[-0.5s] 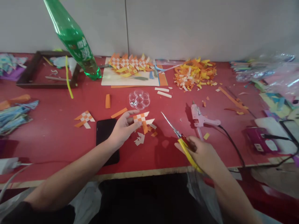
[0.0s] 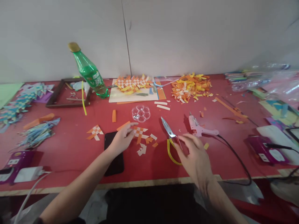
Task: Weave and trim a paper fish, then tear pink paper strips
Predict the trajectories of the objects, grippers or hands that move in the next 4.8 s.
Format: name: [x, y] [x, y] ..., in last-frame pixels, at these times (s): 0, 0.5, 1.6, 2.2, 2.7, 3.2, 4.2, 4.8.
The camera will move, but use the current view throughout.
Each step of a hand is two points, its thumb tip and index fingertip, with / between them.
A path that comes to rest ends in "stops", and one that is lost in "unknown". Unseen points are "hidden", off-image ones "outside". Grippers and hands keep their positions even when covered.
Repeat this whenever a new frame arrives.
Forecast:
orange and white woven paper fish: [139, 133] [128, 130] stops
bunch of white and orange paper offcuts: [143, 147] [141, 151] hidden hidden [144, 145] [185, 93] hidden hidden
small orange paper offcut: [155, 145] [155, 145] [155, 145] [155, 145] [155, 145] [155, 145] [151, 149] hidden
left hand: [136, 131]/[138, 125] [125, 129]/[125, 126] stops
right hand: [177, 144]/[176, 138] [143, 148]/[141, 137] [142, 152]/[136, 153] [142, 147]/[137, 150] [147, 141]/[142, 143] [185, 89]/[183, 88] [152, 149]/[149, 146] [150, 147]/[151, 151]

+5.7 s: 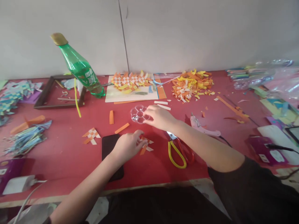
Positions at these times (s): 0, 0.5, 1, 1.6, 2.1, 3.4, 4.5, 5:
clear flower-shaped plastic container: [140, 114] [141, 119] [142, 122] [141, 125] [140, 125] [139, 112] stops
pink hot glue gun: [197, 125] [197, 125] [197, 125] [197, 125] [197, 125] [197, 125] [197, 125] [208, 121]
left hand: [146, 141]/[144, 136] [129, 122]/[126, 118] [138, 130]/[137, 123] [141, 133]/[141, 128] [140, 132]/[140, 127] [134, 119]/[130, 110] [144, 143]/[145, 142] [145, 139]/[142, 132]
right hand: [144, 121]/[144, 117] [151, 127]/[148, 131] [148, 132]/[146, 131] [144, 131]/[148, 137] [144, 131]/[148, 134] [150, 125]/[150, 128] [207, 131]/[202, 119] [200, 131]/[199, 126]

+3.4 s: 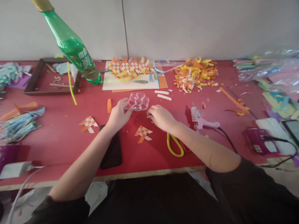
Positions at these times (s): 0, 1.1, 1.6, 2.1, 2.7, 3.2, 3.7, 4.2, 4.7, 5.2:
pink hot glue gun: [198, 119] [198, 119] [210, 111] [173, 139] [173, 140] [172, 140] [195, 119] [194, 116] stops
left hand: [133, 108]/[129, 99] [143, 132]/[144, 131] [144, 127]/[141, 121] [145, 127]/[144, 122] [145, 129]/[145, 127] [145, 129]/[145, 127] [140, 129]/[139, 125] [141, 130]/[141, 126] [143, 130]/[142, 125] [143, 130]/[143, 126]
right hand: [149, 115]/[149, 118] [207, 122]/[203, 110] [201, 121]/[199, 116] [172, 142]/[164, 139] [173, 145]/[166, 143] [173, 145]/[167, 145] [203, 126]/[197, 117] [157, 121]/[155, 120] [155, 123]/[155, 125] [153, 125]/[152, 123]

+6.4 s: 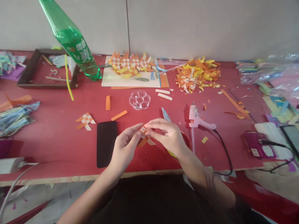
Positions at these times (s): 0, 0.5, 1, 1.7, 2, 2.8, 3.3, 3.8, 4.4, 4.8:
orange and white woven paper fish: [145, 135] [146, 132] [146, 132] [146, 133] [146, 134] [147, 137] [147, 145] [145, 135] [142, 131] [143, 132]
pink hot glue gun: [195, 118] [195, 118] [195, 118] [195, 118] [195, 118] [195, 118] [195, 118] [195, 118] [196, 116] [188, 133]
left hand: [141, 131]/[142, 125] [143, 134]/[145, 129] [142, 134]/[145, 129] [141, 134]/[146, 130] [142, 134]/[146, 131] [140, 133]/[144, 132] [145, 135]/[147, 133] [147, 137]/[143, 137] [141, 130]/[138, 129] [142, 131]/[137, 130]
right hand: [146, 132]/[144, 127] [148, 131]/[146, 125] [148, 131]/[146, 127] [148, 132]/[147, 129] [148, 133]/[148, 131] [154, 132]/[150, 128] [155, 138]/[153, 139] [170, 125]/[167, 123] [199, 122]/[199, 115] [180, 137]/[175, 130]

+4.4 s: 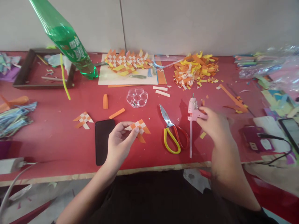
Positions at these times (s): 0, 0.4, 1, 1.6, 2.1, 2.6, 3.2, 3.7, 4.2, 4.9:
pink hot glue gun: [194, 111] [184, 128] [170, 138] [169, 137] [169, 137] [179, 124] [190, 110] stops
tiny googly eye: [149, 118] [149, 118] [149, 118] [149, 118] [149, 118] [149, 118] [149, 118] [148, 118] [146, 125] [144, 127]
left hand: [138, 127]/[135, 126] [139, 128]/[134, 127] [139, 130]/[135, 129] [139, 130]/[136, 129] [138, 131]/[136, 130] [136, 130]/[132, 129] [139, 130]/[135, 127] [139, 130]/[136, 126] [139, 129]/[136, 126] [141, 133]/[141, 128]
right hand: [197, 117]/[197, 111] [177, 133]/[173, 126] [170, 142]/[169, 140] [172, 142]/[170, 141] [171, 142]/[171, 141] unknown

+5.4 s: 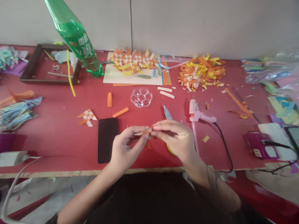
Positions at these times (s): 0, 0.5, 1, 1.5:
orange and white woven paper fish: [147, 133] [149, 136] [153, 136] [156, 136]
left hand: [147, 134]/[148, 130] [150, 140]/[150, 136] [151, 137]/[150, 134] [149, 143]/[152, 137]
right hand: [153, 132]/[153, 129] [154, 138]/[158, 134] [159, 138]/[162, 126] [157, 139]/[157, 136]

